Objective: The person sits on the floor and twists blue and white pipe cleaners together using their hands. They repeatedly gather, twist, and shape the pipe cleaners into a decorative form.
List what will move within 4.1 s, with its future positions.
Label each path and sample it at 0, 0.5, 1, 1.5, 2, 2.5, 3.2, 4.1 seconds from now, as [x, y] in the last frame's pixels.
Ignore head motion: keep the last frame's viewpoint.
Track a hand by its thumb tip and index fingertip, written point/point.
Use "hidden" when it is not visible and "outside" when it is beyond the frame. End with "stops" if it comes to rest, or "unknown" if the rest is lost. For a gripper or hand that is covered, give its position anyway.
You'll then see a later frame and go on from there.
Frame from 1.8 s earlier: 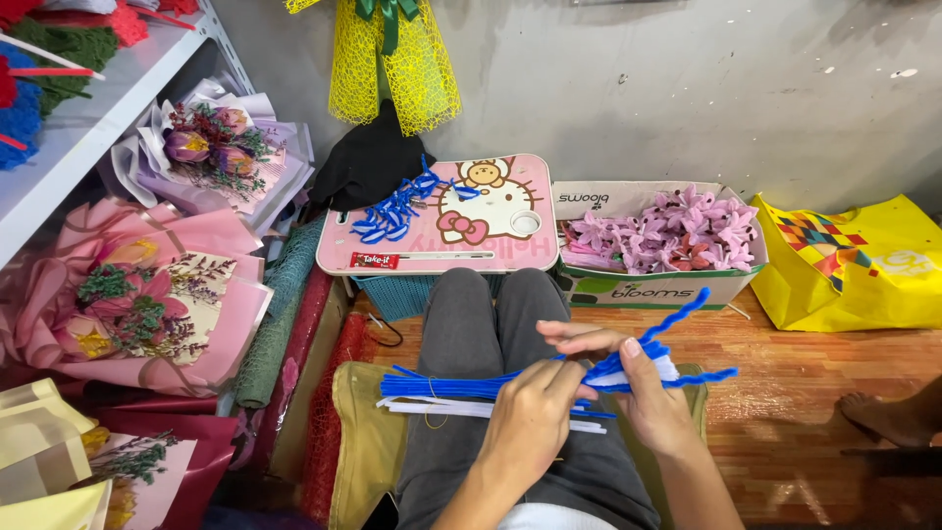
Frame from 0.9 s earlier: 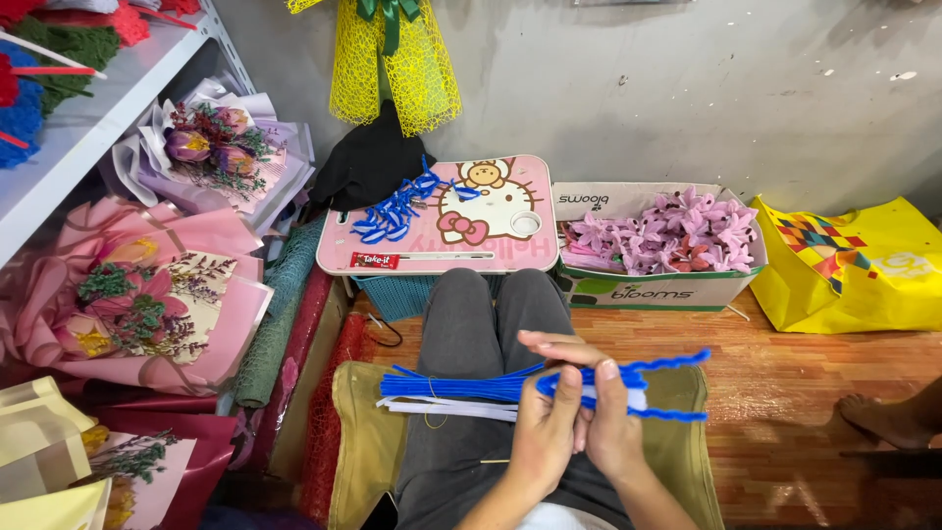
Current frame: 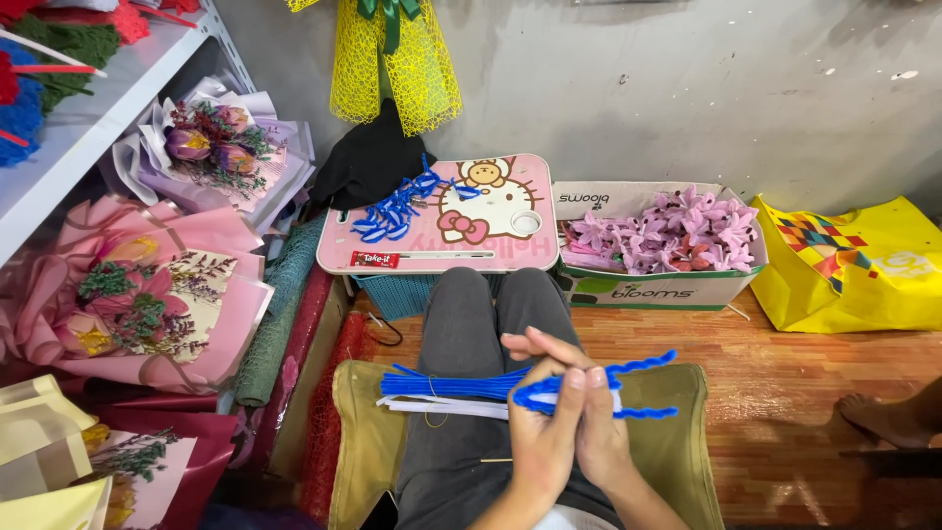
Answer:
twisted blue and white pipe cleaner petal: [583, 392] [589, 394] [530, 374] [529, 378] [552, 379] [564, 385] stops
left hand: [578, 370]/[595, 378] [576, 371]/[576, 398] [529, 352]/[534, 367] [521, 355]/[529, 370] [551, 358]/[553, 378] [567, 363]/[569, 368] [572, 368]/[571, 386] [577, 374]/[574, 368]
right hand: [619, 375]/[546, 327] [618, 368]/[558, 341] [555, 396]/[563, 364] [554, 396]/[564, 363] [571, 399]/[576, 354] [581, 404]/[594, 382] [594, 398]/[596, 390] [599, 387]/[595, 383]

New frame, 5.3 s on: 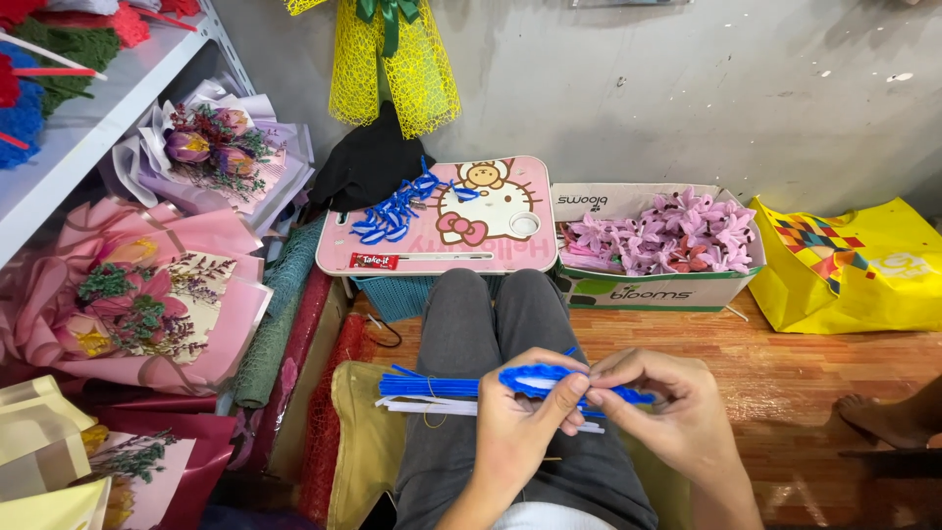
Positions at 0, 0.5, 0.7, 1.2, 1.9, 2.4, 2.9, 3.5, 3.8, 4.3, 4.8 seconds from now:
twisted blue and white pipe cleaner petal: [567, 384] [570, 383] [569, 383] [569, 384] [550, 370] [541, 364] [547, 363] [544, 363] [561, 375] [536, 350] [523, 350]
left hand: [586, 374]/[584, 376] [587, 373]/[593, 376] [586, 371]/[587, 382] [586, 373]/[587, 384] [557, 358]/[557, 367] [551, 352]/[549, 367] [549, 354]/[546, 365] [563, 356]/[554, 374] [552, 368]/[548, 371] [535, 339]/[539, 341] [519, 332]/[516, 349]
right hand: [589, 397]/[601, 398] [597, 393]/[606, 395] [599, 393]/[610, 394] [599, 395]/[611, 396] [598, 389]/[604, 365] [616, 367]/[603, 364] [561, 373]/[568, 356] [605, 344]/[604, 355] [578, 358]/[601, 343] [550, 357]/[568, 340] [545, 361]/[548, 348]

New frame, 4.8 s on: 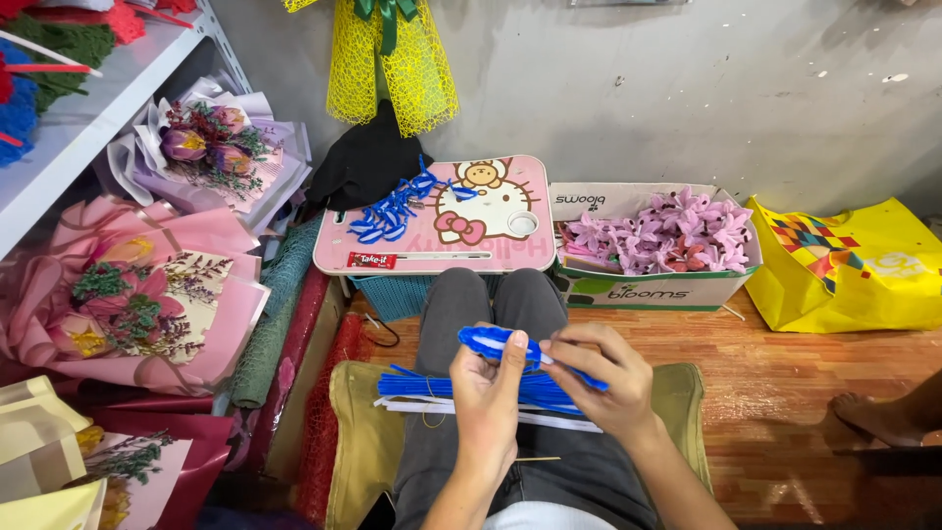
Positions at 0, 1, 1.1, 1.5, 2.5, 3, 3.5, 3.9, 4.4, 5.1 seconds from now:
twisted blue and white pipe cleaner petal: [523, 350] [522, 347] [521, 339] [552, 351] [582, 368] [557, 369] [566, 353] [554, 363] [569, 345] [549, 337]
left hand: [519, 333]/[516, 349] [561, 358]/[554, 332] [545, 348]/[561, 334] [536, 362]/[557, 363] [571, 356]/[577, 381] [556, 352]/[569, 357] [563, 347]/[569, 354] [548, 349]/[549, 372] [563, 347]/[554, 373] [534, 349]/[527, 363]
right hand: [545, 361]/[548, 348] [560, 360]/[585, 357] [553, 364]/[582, 367] [574, 373]/[561, 321] [592, 361]/[579, 357] [577, 372]/[552, 362] [572, 345]/[558, 324] [579, 360]/[534, 332] [576, 331]/[554, 314] [566, 326]/[541, 313]

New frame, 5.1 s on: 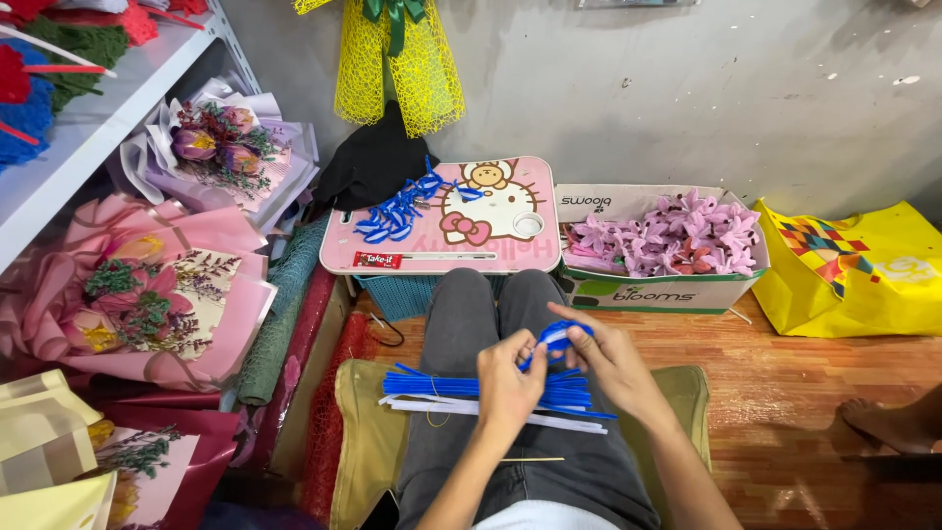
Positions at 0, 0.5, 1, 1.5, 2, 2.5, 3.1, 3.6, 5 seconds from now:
twisted blue and white pipe cleaner petal: [556, 337] [544, 342] [555, 341] [527, 346] [464, 302] [403, 259] stops
bundle of blue pipe cleaners: [489, 389] [489, 389] [489, 389] [489, 389] [489, 389] [490, 393] [500, 399] [500, 396] [502, 410]
left hand: [542, 348]/[535, 362] [533, 345]/[521, 361] [547, 353]/[535, 368] [506, 338]/[489, 342] [480, 393]/[471, 354] [477, 408]/[493, 391] [497, 414]/[504, 388] [499, 404]/[505, 382] [479, 314]/[502, 298]
right hand: [574, 326]/[549, 313] [546, 342]/[530, 323] [545, 342]/[538, 326] [526, 340]/[516, 339] [487, 330]/[482, 332] [511, 404]/[509, 401] [528, 419]/[531, 410] [529, 416]/[533, 406] [533, 384]/[539, 402]

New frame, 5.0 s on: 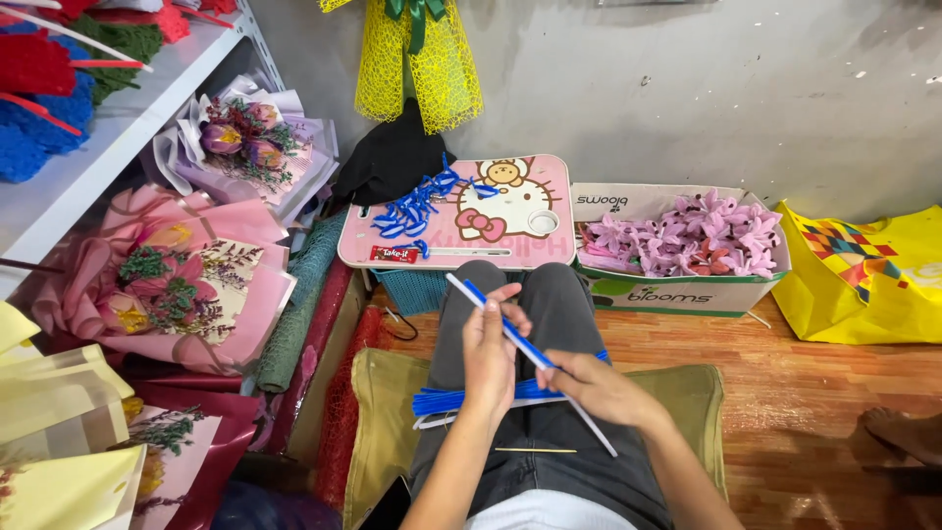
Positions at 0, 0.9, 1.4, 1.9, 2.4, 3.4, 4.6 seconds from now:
long blue and white pipe cleaner strands: [527, 350] [522, 350] [452, 339] [568, 388] [601, 382] [606, 386] [606, 390]
left hand: [492, 301]/[514, 286] [505, 300]/[538, 306] [398, 293]/[421, 304] [565, 332]/[574, 358] [619, 373]/[632, 342] [623, 379]/[623, 398] [619, 388]/[603, 407]
right hand: [543, 371]/[549, 388] [526, 366]/[526, 394] [552, 371]/[548, 369] [610, 354]/[608, 354] [606, 349]/[618, 331] [619, 342]/[626, 337] [621, 356]/[623, 332]

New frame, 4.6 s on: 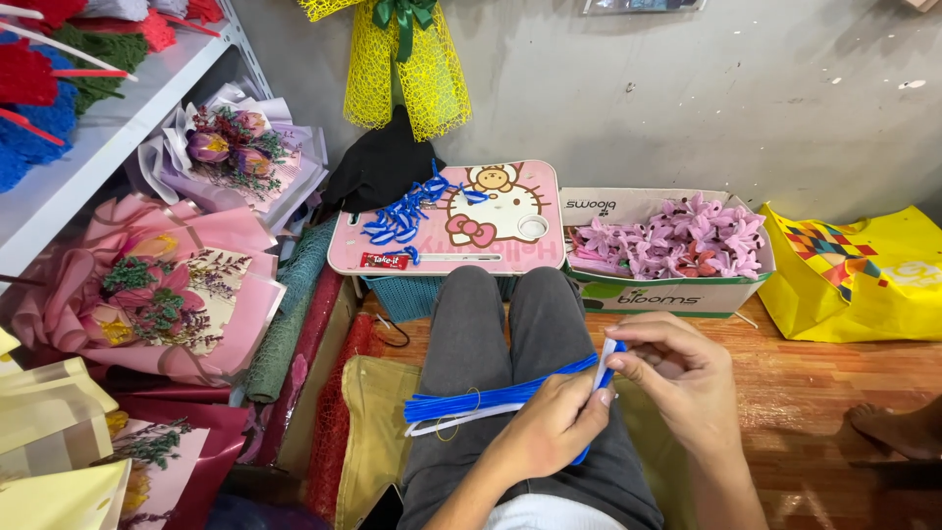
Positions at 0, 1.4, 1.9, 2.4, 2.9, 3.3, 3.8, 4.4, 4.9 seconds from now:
long blue and white pipe cleaner strands: [596, 395] [582, 413] [579, 386] [584, 375] [583, 369] [525, 351] [483, 349] [464, 358] [475, 364]
left hand: [608, 392]/[593, 412] [603, 380]/[603, 403] [593, 376]/[595, 384] [592, 380]/[584, 380] [592, 372]/[583, 367] [490, 323]/[512, 341] [443, 331]/[466, 340] [409, 329]/[434, 341] [408, 329]/[433, 346]
right hand: [610, 361]/[612, 337] [629, 348]/[616, 362] [601, 364]/[603, 360] [597, 368]/[601, 360] [594, 362]/[591, 354] [575, 373]/[569, 371] [529, 384]/[519, 380] [512, 397]/[514, 394] [524, 386]/[524, 385]

